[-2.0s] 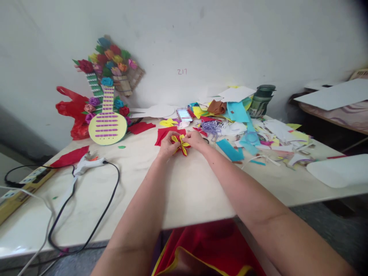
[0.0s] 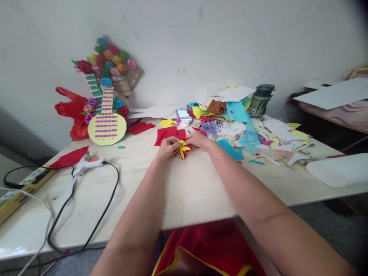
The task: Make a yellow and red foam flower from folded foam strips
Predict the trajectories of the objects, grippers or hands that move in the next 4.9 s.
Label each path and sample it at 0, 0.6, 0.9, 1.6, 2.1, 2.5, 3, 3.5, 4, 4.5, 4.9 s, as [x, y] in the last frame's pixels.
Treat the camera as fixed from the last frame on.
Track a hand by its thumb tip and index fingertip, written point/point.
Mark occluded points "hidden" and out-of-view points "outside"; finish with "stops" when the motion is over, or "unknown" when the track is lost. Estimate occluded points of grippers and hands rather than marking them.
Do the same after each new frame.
right hand: [184, 144]/[186, 144] [182, 142]/[185, 143] [182, 141]/[185, 143] [181, 139]/[186, 141] [182, 136]/[185, 139] [180, 137]/[183, 140] [181, 141]/[182, 141] stops

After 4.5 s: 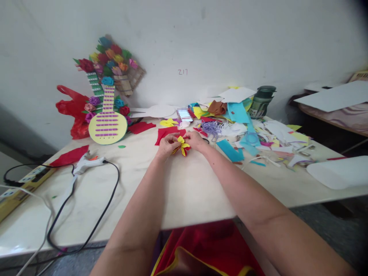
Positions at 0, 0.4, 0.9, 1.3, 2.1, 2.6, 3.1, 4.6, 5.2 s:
yellow and red foam flower: [182, 145] [182, 146] [183, 145] [183, 144] [183, 145] [183, 145] [182, 143] [173, 136] [177, 138]
left hand: [181, 143]/[179, 144] [180, 144]/[179, 145] [182, 143]/[180, 142] [182, 142]/[179, 141] [184, 143]/[181, 143] [184, 142]/[181, 145] [178, 135]/[177, 136] [174, 137]/[172, 134] [178, 139]/[177, 136]
right hand: [184, 141]/[181, 142] [183, 141]/[181, 143] [184, 140]/[181, 141] [183, 141]/[181, 140] [183, 143]/[182, 141] [183, 143]/[182, 144] [184, 140]/[182, 142] [189, 127]/[189, 133] [184, 136]/[183, 137]

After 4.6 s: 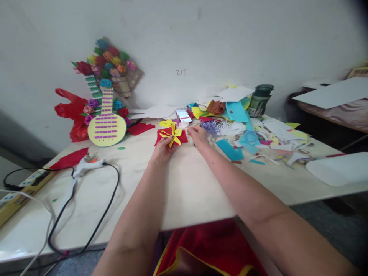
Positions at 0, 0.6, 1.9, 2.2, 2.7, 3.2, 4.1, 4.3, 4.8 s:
yellow and red foam flower: [173, 136] [177, 139] [177, 140] [177, 140] [177, 140] [175, 140] [178, 142] stops
left hand: [173, 137]/[171, 134] [177, 139]/[176, 136] [178, 140]/[176, 138] [179, 140]/[177, 137] [178, 140]/[177, 137] [177, 139]/[175, 137] [179, 142]/[178, 139] stops
right hand: [188, 128]/[188, 133] [183, 137]/[182, 137] [181, 141]/[184, 141] [181, 141]/[184, 141] [183, 139]/[182, 141] [181, 138]/[181, 141] [183, 136]/[180, 133] stops

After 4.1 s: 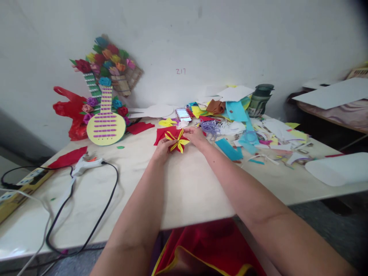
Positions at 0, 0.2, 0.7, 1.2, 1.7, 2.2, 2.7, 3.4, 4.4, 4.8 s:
right hand: [183, 136]/[180, 132] [183, 136]/[179, 133] [184, 136]/[181, 133] [185, 136]/[185, 134] [183, 134]/[184, 136] [185, 136]/[187, 137] [183, 137]/[183, 136] [184, 138]/[182, 137] stops

